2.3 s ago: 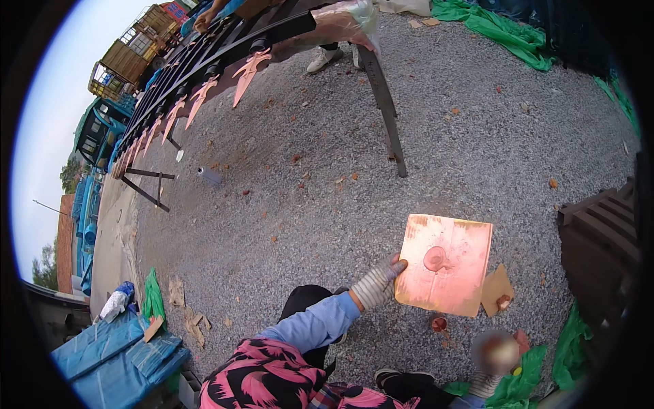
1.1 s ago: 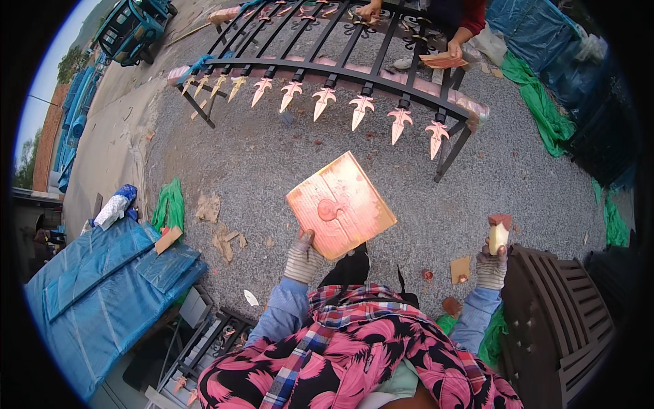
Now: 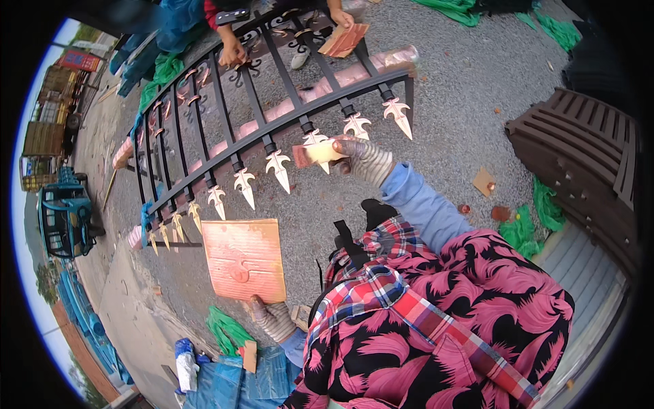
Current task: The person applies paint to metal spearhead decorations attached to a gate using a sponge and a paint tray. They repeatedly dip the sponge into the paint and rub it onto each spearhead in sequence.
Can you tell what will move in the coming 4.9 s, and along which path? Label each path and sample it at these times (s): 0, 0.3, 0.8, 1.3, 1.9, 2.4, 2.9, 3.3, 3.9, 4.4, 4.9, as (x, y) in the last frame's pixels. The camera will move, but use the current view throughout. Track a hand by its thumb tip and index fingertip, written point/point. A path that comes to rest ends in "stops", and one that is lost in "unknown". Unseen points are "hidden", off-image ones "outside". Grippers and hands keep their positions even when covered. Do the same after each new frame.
paint-covered cardboard palette: (243, 260) (258, 221) (340, 210) (362, 239) (314, 255) (277, 266) (247, 265) (212, 261) (179, 261) (182, 257) (161, 254)
yellow sponge with paint-stained tip: (318, 153) (370, 213) (446, 244) (472, 227) (442, 228) (338, 265) (279, 263) (223, 248) (183, 258) (183, 253) (253, 237)
left hand: (255, 301)/(251, 286) (244, 262)/(249, 248) (310, 249)/(319, 230) (345, 283)/(344, 260) unknown
right hand: (331, 149)/(323, 148) (386, 210)/(380, 205) (446, 254)/(444, 245) (481, 237)/(473, 227) (457, 239)/(452, 218) (342, 283)/(349, 245) (284, 270)/(273, 241) (222, 262)/(222, 226) (184, 267)/(179, 247) (190, 261)/(178, 245) (240, 243)/(264, 222)

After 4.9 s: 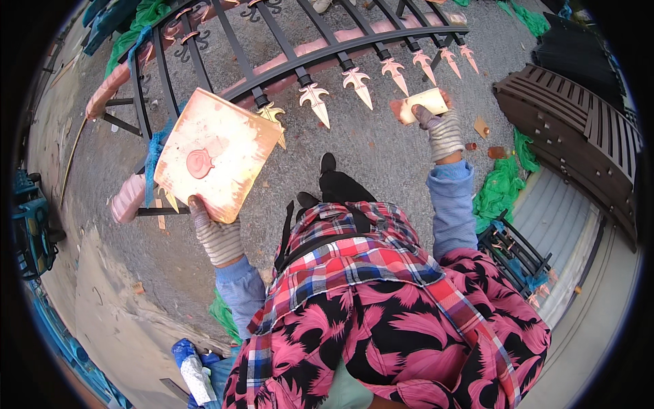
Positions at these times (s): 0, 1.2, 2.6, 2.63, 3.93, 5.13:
paint-covered cardboard palette: (218, 154) (145, 132) (160, 132) (160, 134) (168, 152) (184, 149)
yellow sponge with paint-stained tip: (421, 106) (381, 100) (309, 138) (307, 136) (288, 111) (290, 110)
left hand: (193, 201)/(200, 179) (137, 186)/(135, 171) (134, 176)/(140, 162) (134, 176)/(140, 163) (149, 191)/(156, 181) (171, 187)/(176, 172)
right hand: (411, 110)/(430, 93) (373, 102)/(388, 90) (295, 139)/(306, 131) (293, 136)/(304, 129) (287, 114)/(296, 103) (276, 121)/(292, 104)

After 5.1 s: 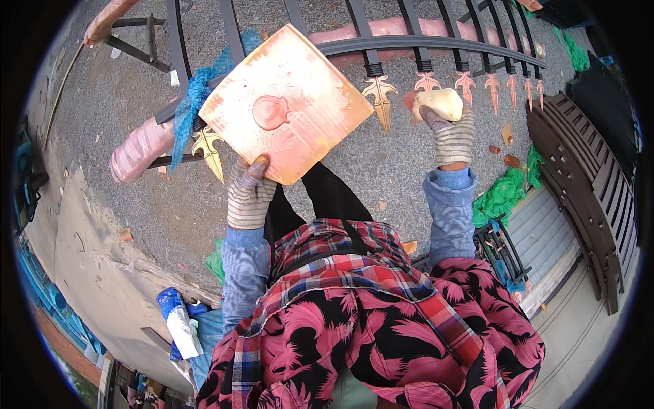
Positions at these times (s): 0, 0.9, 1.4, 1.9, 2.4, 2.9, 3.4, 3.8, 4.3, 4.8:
paint-covered cardboard palette: (285, 105) (296, 105) (267, 102) (260, 103) (250, 104) (249, 100) (250, 99) (247, 100) (253, 95) (258, 96)
yellow sponge with paint-stained tip: (434, 104) (397, 115) (375, 93) (376, 105) (402, 88) (417, 82) (400, 119) (392, 126) (397, 108) (399, 104)
left hand: (261, 160)/(261, 133) (267, 152)/(271, 130) (237, 151)/(234, 127) (232, 152)/(229, 131) (225, 153)/(223, 133) (222, 153)/(219, 131) (223, 152)/(222, 129) (225, 149)/(223, 127) stops
right hand: (417, 109)/(435, 96) (381, 125)/(405, 103) (365, 108)/(380, 93) (369, 105)/(384, 97) (389, 86)/(406, 82) (401, 82)/(416, 81) (390, 105)/(408, 101) (386, 128)/(399, 121) (389, 113)/(405, 110) (392, 109)/(408, 109)

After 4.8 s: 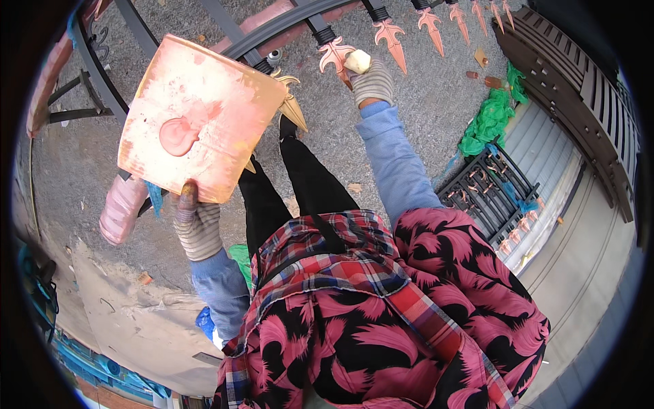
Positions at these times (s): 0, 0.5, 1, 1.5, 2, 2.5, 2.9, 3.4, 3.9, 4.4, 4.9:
yellow sponge with paint-stained tip: (357, 62) (361, 91) (367, 81) (354, 45) (340, 43) (356, 42) (326, 56) (375, 95) (369, 86) (353, 47) (378, 35)
right hand: (350, 70)/(367, 64) (349, 86)/(359, 82) (352, 83)/(368, 78) (351, 56)/(369, 47) (336, 49)/(353, 42) (345, 45)/(359, 43) (316, 65)/(334, 53) (356, 81)/(366, 79) (356, 83)/(369, 83) (343, 59)/(362, 54) (364, 36)/(374, 33)

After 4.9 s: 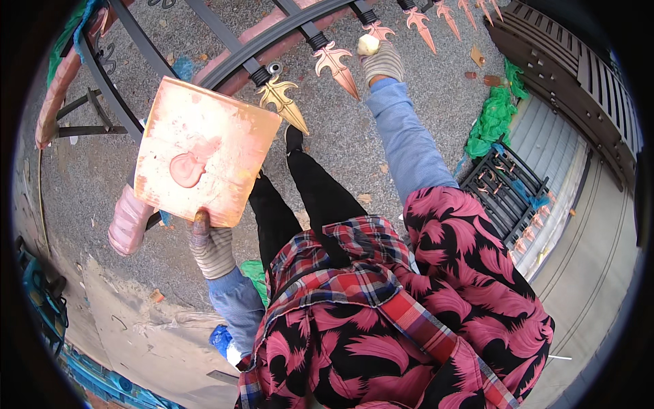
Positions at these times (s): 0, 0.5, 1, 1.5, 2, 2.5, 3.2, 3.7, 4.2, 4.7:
paint-covered cardboard palette: (205, 151) (214, 158) (230, 175) (220, 224) (174, 228) (159, 213) (158, 202) (156, 203) (154, 204) (151, 208)
yellow sponge with paint-stained tip: (368, 45) (346, 74) (369, 104) (251, 218) (328, 141) (319, 130) (290, 100) (296, 87) (312, 72) (309, 78)
left hand: (201, 215)/(191, 189) (212, 222)/(203, 196) (230, 232)/(222, 203) (222, 264)/(220, 239) (172, 285)/(165, 253) (160, 279)/(153, 248) (155, 266)/(151, 236) (153, 265)/(150, 240) stops
right hand: (355, 48)/(364, 43) (334, 82)/(348, 74) (352, 116)/(363, 93) (247, 236)/(250, 209) (312, 154)/(327, 136) (309, 134)/(321, 125) (283, 111)/(294, 96) (295, 94)/(309, 81) (299, 83)/(315, 72) (295, 90)/(311, 79)

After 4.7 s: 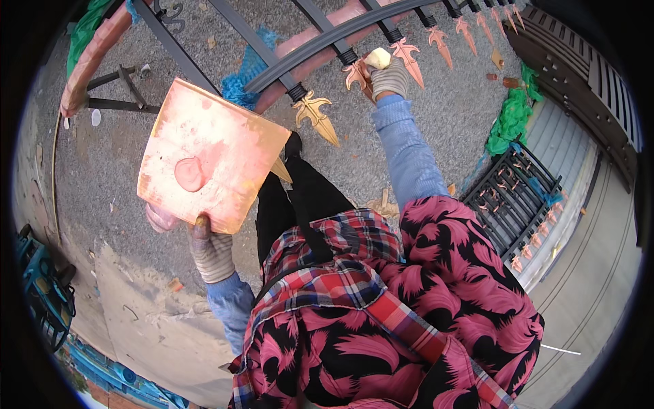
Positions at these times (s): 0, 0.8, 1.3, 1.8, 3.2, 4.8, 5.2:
paint-covered cardboard palette: (211, 155) (217, 145) (220, 144) (229, 143) (223, 151) (222, 152) (232, 149)
yellow sponge with paint-stained tip: (376, 58) (363, 71) (387, 101) (397, 107) (382, 51) (393, 66) (403, 113)
left hand: (200, 220)/(196, 194) (201, 215)/(196, 188) (203, 214)/(198, 188) (210, 209)/(205, 182) (209, 214)/(204, 188) (207, 215)/(203, 188) (218, 210)/(214, 181)
right hand: (363, 66)/(377, 60) (350, 82)/(363, 75) (373, 107)/(386, 101) (377, 104)/(389, 100) (364, 57)/(379, 54) (368, 69)/(381, 66) (393, 116)/(402, 109)

